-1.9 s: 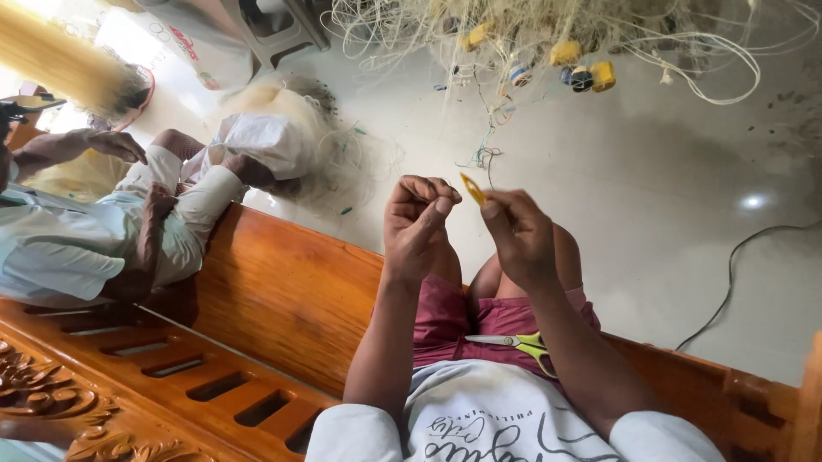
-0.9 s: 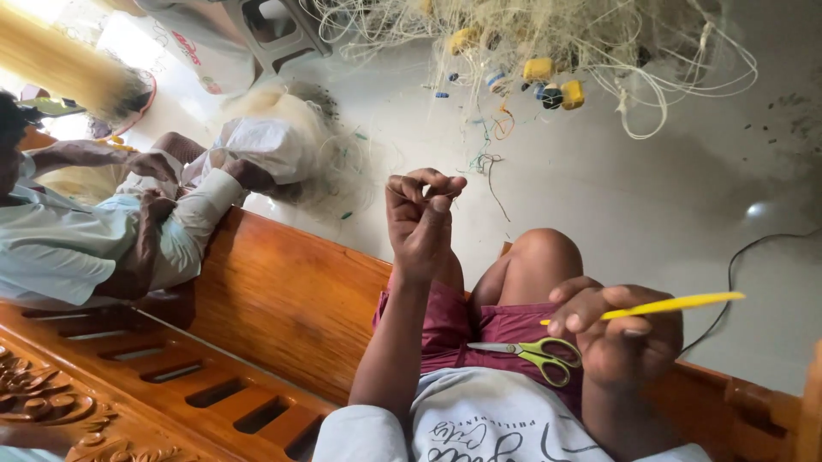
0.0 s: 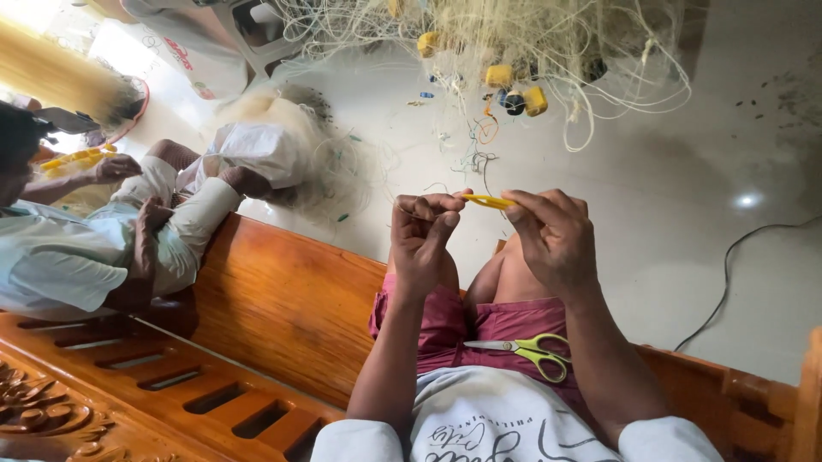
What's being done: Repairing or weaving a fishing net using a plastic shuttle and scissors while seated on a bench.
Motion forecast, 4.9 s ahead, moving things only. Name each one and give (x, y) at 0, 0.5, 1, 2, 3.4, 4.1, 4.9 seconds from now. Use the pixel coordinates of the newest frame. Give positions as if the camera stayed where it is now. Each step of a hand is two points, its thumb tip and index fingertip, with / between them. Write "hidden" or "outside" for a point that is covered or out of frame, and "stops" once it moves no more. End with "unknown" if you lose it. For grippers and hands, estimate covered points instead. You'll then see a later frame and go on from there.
yellow plastic netting shuttle: (498, 203) (485, 194) (669, 336) (496, 219) (533, 228) (530, 292) (534, 274)
left hand: (455, 211)/(426, 222) (487, 215)/(463, 225) (471, 205)/(451, 215) (472, 225)/(444, 219) (463, 215)/(444, 229) (486, 225)/(491, 212) (472, 213)/(455, 228)
right hand: (509, 206)/(500, 193) (475, 202)/(488, 174) (647, 332)/(657, 321) (513, 226)/(502, 215) (512, 243)/(523, 214) (506, 286)/(492, 281) (505, 270)/(490, 269)

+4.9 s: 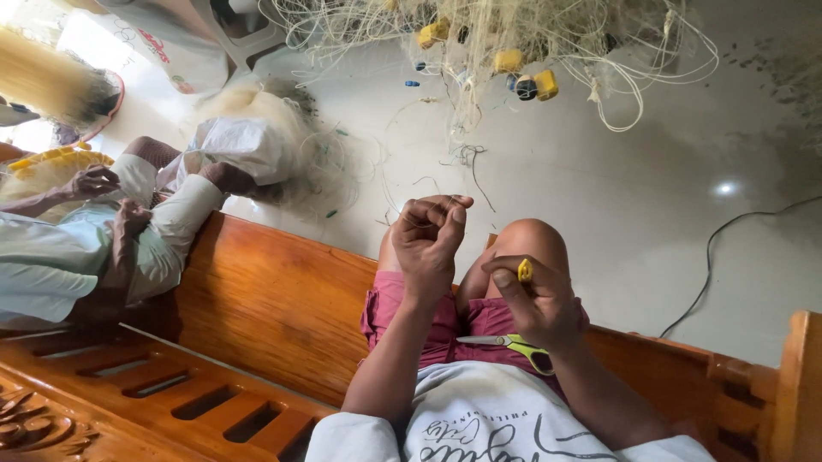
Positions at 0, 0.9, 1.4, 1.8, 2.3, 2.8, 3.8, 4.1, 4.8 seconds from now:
yellow plastic netting shuttle: (525, 271) (538, 192) (474, 205) (701, 256) (547, 302) (539, 337) (636, 272) (640, 315) (508, 350)
left hand: (462, 210)/(445, 226) (452, 202)/(455, 219) (472, 208)/(474, 208) (467, 192)/(468, 204) (478, 198)/(458, 214) (455, 195)/(455, 207) (477, 188)/(480, 199) (469, 188)/(467, 199) (469, 192)/(459, 200)
right hand: (496, 268)/(481, 267) (510, 197)/(509, 186) (471, 213)/(472, 185) (719, 274)/(687, 247) (543, 316)/(539, 321) (545, 340)/(520, 342) (605, 288)/(630, 259) (627, 326)/(622, 304) (530, 359)/(500, 360)

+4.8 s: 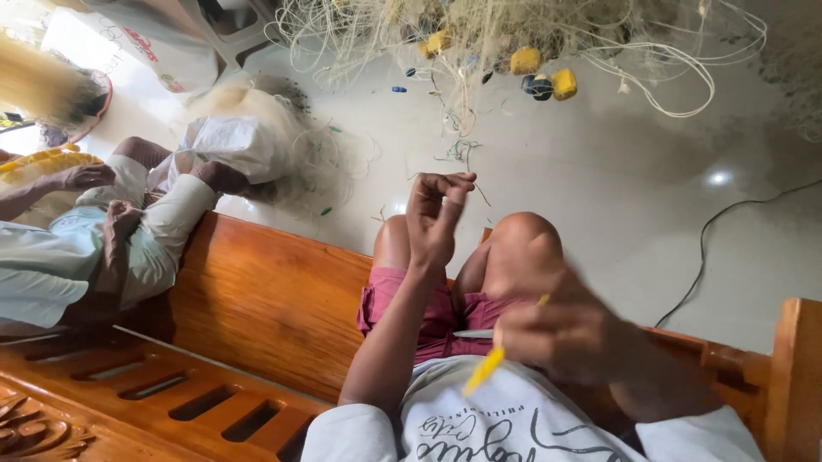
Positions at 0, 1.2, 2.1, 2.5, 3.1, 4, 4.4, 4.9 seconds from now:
yellow plastic netting shuttle: (506, 344) (604, 265) (606, 308) (556, 239) (463, 230) (434, 228) (430, 229) (416, 248)
green-handled scissors: (488, 335) (488, 335) (488, 335) (488, 335) (488, 335) (520, 330) (565, 227) (521, 211)
left hand: (465, 186)/(454, 194) (471, 183)/(473, 196) (462, 186)/(444, 206) (475, 198)/(456, 200) (442, 197)/(461, 203) (439, 209)/(454, 210) (436, 211)/(454, 215) (426, 231)/(445, 233)
right hand: (528, 352)/(498, 354) (615, 291)/(594, 260) (598, 318)/(570, 320) (562, 252)/(538, 236) (501, 264)/(537, 226) (542, 348)/(522, 311) (573, 251)/(571, 217) (556, 215)/(537, 189)

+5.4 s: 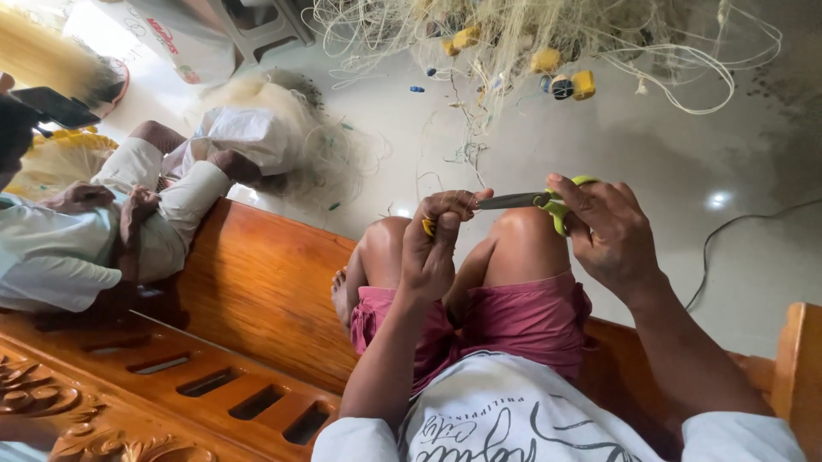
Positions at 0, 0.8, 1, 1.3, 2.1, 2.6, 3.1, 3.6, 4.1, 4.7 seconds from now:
yellow plastic netting shuttle: (430, 228) (418, 239) (410, 227) (410, 221) (367, 189) (398, 186) (428, 185) (482, 191) (447, 199) (456, 203)
green-handled scissors: (542, 200) (537, 207) (527, 202) (533, 198) (502, 235) (532, 260) hidden hidden hidden (526, 247)
left hand: (448, 216)/(469, 220) (431, 225)/(450, 228) (424, 214)/(442, 216) (426, 207)/(445, 212) (356, 154)/(374, 165) (386, 153)/(404, 163) (415, 154)/(433, 164) (474, 158)/(488, 166) (431, 169)/(447, 178) (447, 173)/(461, 180)
right hand: (567, 209)/(550, 181) (590, 216)/(552, 186) (570, 216)/(538, 184) (583, 209)/(545, 178) (527, 251)/(502, 218) (550, 278)/(539, 255) (555, 275)/(546, 271) (543, 205)/(538, 198) (544, 272)/(536, 261) (531, 255)/(530, 238)

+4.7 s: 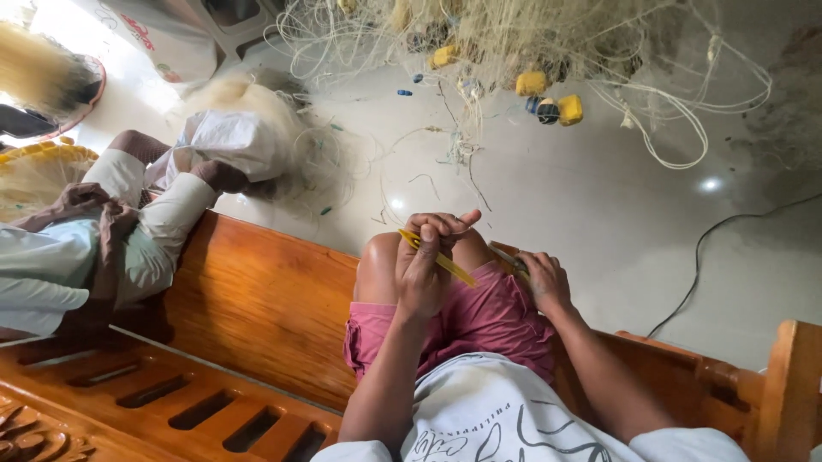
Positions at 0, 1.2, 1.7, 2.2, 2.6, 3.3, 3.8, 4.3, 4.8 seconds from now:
yellow plastic netting shuttle: (437, 257) (535, 241) (706, 294) (767, 272) (802, 299) outside outside outside (633, 223)
green-handled scissors: (514, 263) hidden (553, 289) stops
nylon fishing net with lines and floats: (501, 38) (518, 37) (527, 33) (529, 25) (541, 14) (545, 19) (560, 17) (552, 21) (532, 25)
left hand: (426, 226)/(441, 233) (496, 232)/(515, 235) (592, 259)/(615, 246) (439, 133)/(462, 143) (567, 118)/(678, 118) (542, 149)/(541, 180) (418, 146)/(433, 134) (463, 215)/(481, 208) (526, 234)/(547, 219)
right hand: (519, 273)/(517, 256) (549, 241)/(517, 237) (688, 280)/(690, 263) (762, 249)/(757, 242) (765, 272)/(781, 268) outside outside outside (680, 222)/(620, 200)

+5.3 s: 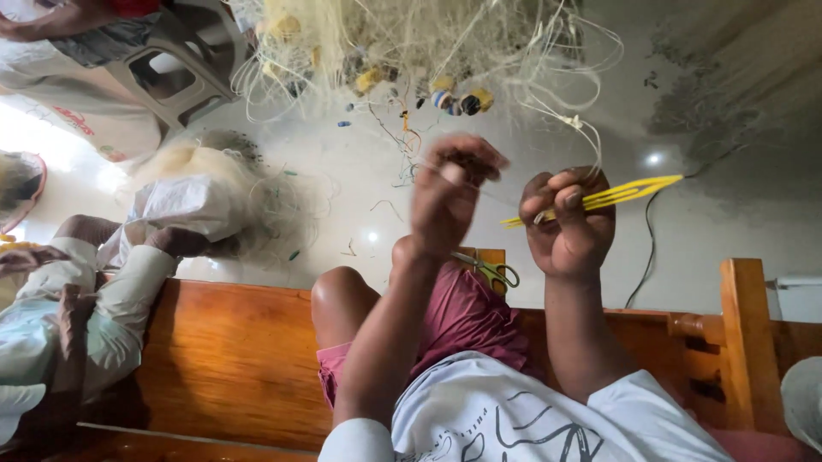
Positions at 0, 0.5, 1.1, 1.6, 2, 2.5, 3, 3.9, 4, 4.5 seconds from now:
yellow plastic netting shuttle: (593, 200) (614, 189) (668, 187) (740, 172) (585, 180) (670, 225) (731, 182) (733, 176) (710, 165) (616, 173)
nylon fishing net with lines and floats: (417, 45) (432, 49) (456, 37) (444, 33) (423, 34) (416, 33) (421, 33) (430, 56) stops
small pink and dark blue float: hidden (302, 55) (302, 55) (302, 55) (302, 55) (302, 55) (394, 196) (443, 237) (469, 234) (544, 224)
left hand: (454, 171)/(473, 142) (388, 211)/(395, 189) (373, 216)/(378, 198) (397, 233)/(398, 219) (495, 231)/(493, 227) (456, 119)/(473, 96) (417, 191)/(416, 183) (455, 239)/(448, 226) (486, 236)/(477, 226) (559, 232)/(544, 214)
right hand: (570, 190)/(555, 185) (600, 166)/(595, 164) (655, 159)/(657, 165) (734, 140)/(727, 141) (613, 162)/(566, 160) (666, 197)/(639, 189) (758, 144)/(726, 141) (746, 140)/(730, 137) (720, 130)/(697, 130) (682, 191)/(568, 139)

